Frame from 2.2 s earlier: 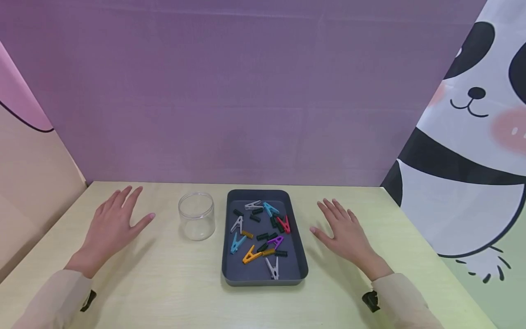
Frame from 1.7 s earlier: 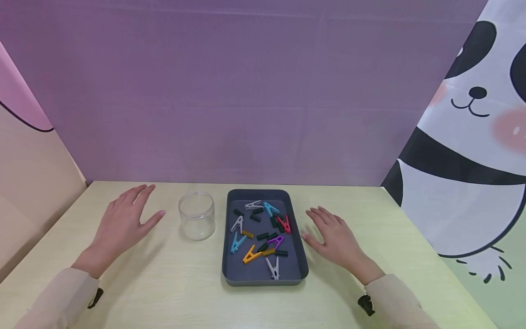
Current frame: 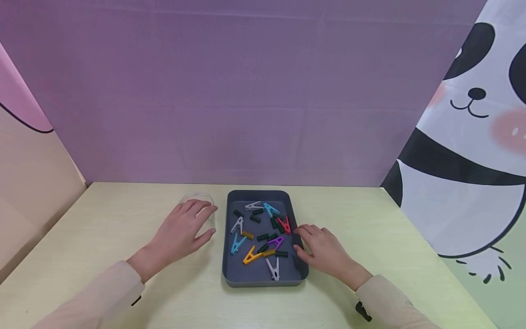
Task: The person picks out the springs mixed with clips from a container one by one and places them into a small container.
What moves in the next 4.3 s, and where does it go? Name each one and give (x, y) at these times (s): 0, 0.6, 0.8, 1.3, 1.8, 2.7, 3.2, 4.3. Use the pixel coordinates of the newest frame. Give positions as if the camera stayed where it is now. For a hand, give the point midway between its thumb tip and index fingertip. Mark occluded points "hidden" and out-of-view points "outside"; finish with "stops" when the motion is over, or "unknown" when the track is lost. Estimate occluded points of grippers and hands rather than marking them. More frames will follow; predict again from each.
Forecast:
left hand: (227, 217) (247, 226) (250, 228) (256, 231) (260, 231) (263, 234) (264, 234) (266, 225)

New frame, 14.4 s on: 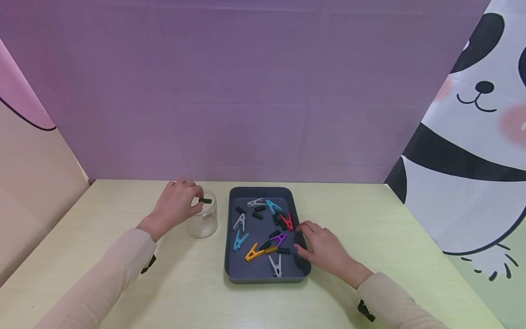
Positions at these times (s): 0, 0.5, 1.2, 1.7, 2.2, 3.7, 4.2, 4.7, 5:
dark green spring: (205, 200) (203, 203) (199, 235) stops
left hand: (214, 199) (215, 200) (217, 197) (227, 197) (243, 210) (277, 238) stops

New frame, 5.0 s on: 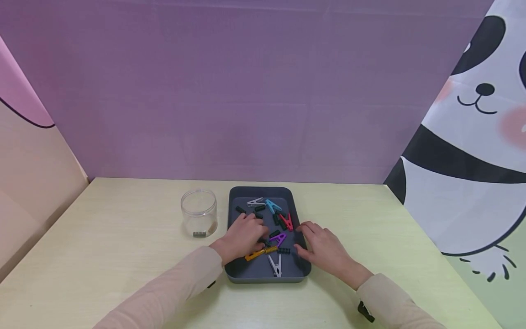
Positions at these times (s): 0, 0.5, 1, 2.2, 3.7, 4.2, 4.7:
dark green spring: (265, 241) (264, 237) (258, 228) (214, 196) hidden hidden hidden
left hand: (276, 240) (274, 235) (268, 227) (225, 198) (216, 201) (218, 197) (228, 199)

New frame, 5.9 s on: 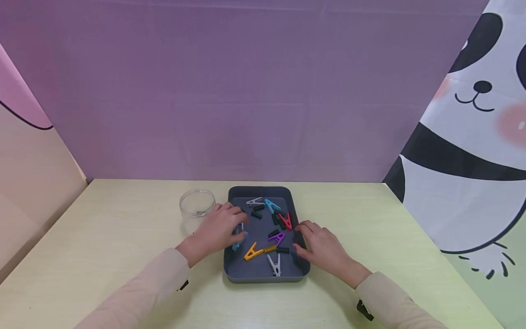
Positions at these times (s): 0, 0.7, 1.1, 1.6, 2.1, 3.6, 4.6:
long yellow spring: (270, 249) (270, 249) (270, 249) (270, 248) (270, 248) (263, 233) (228, 202)
left hand: (257, 227) (273, 243) (276, 247) (277, 247) (276, 247) (269, 230) (233, 203)

